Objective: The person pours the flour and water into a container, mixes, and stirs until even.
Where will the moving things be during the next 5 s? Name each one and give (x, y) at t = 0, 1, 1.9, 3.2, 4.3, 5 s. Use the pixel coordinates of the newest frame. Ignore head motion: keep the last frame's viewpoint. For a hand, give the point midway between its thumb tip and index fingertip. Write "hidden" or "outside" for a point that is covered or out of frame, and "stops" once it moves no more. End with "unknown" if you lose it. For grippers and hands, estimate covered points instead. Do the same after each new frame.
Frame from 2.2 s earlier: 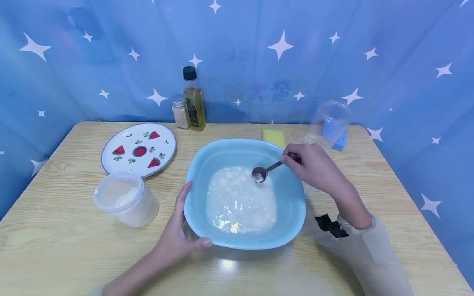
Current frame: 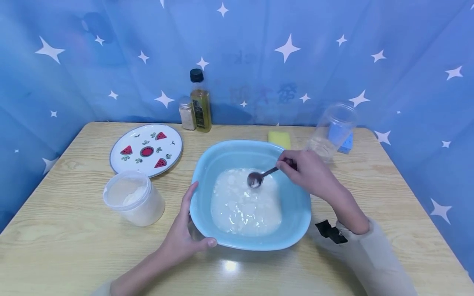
small dark metal measuring spoon: (264, 174) (271, 175) (272, 177) (277, 173) (273, 181) (274, 179)

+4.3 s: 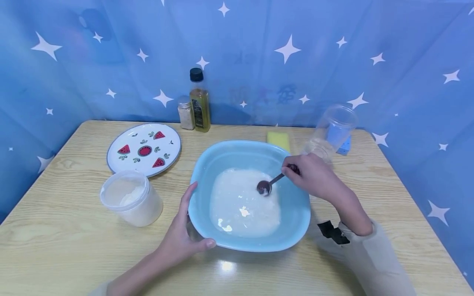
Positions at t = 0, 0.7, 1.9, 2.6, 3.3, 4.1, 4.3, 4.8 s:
small dark metal measuring spoon: (273, 182) (273, 179) (259, 181) (268, 183) (281, 201) (280, 186) (279, 199) (241, 213)
right hand: (291, 169) (287, 174) (277, 175) (283, 179) (298, 189) (292, 183) (293, 200) (258, 204)

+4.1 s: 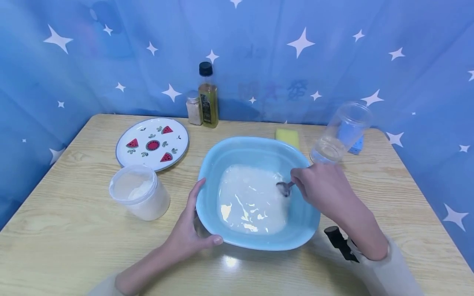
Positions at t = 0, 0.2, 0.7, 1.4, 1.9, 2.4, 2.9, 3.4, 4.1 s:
small dark metal measuring spoon: (290, 185) (289, 199) (249, 212) (286, 210) (259, 182) (288, 209) (246, 186) (289, 201) (249, 185)
right hand: (303, 183) (303, 200) (267, 203) (300, 202) (277, 183) (300, 202) (269, 186) (305, 192) (267, 186)

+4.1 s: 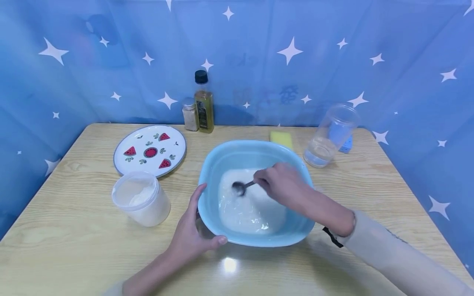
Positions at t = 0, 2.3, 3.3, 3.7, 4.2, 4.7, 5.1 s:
small dark metal measuring spoon: (247, 185) (265, 184) (280, 185) (278, 175) (269, 185) (263, 189) (263, 192)
right hand: (265, 186) (281, 185) (293, 182) (296, 173) (287, 179) (284, 185) (283, 185)

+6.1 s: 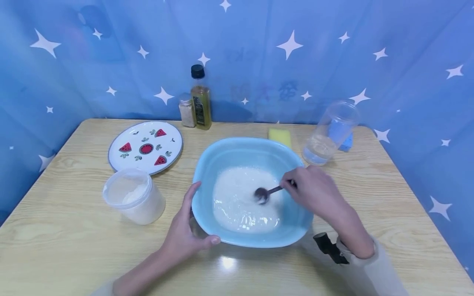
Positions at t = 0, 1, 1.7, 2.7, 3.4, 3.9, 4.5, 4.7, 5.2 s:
small dark metal measuring spoon: (270, 192) (251, 192) (251, 212) (263, 211) (254, 183) (275, 170) (280, 194) (258, 194) (283, 177)
right hand: (286, 186) (268, 193) (271, 206) (279, 200) (273, 183) (294, 169) (298, 189) (280, 189) (301, 173)

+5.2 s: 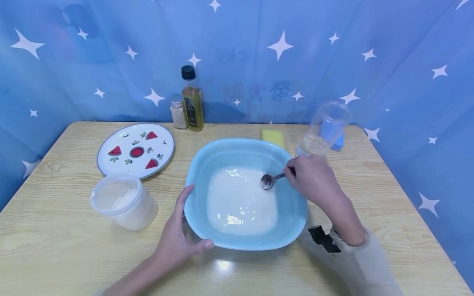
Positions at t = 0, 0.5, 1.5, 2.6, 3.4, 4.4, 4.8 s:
small dark metal measuring spoon: (276, 178) (268, 171) (272, 177) (225, 201) (269, 173) (262, 220) (235, 201)
right hand: (294, 173) (284, 171) (289, 179) (246, 197) (288, 173) (277, 216) (256, 201)

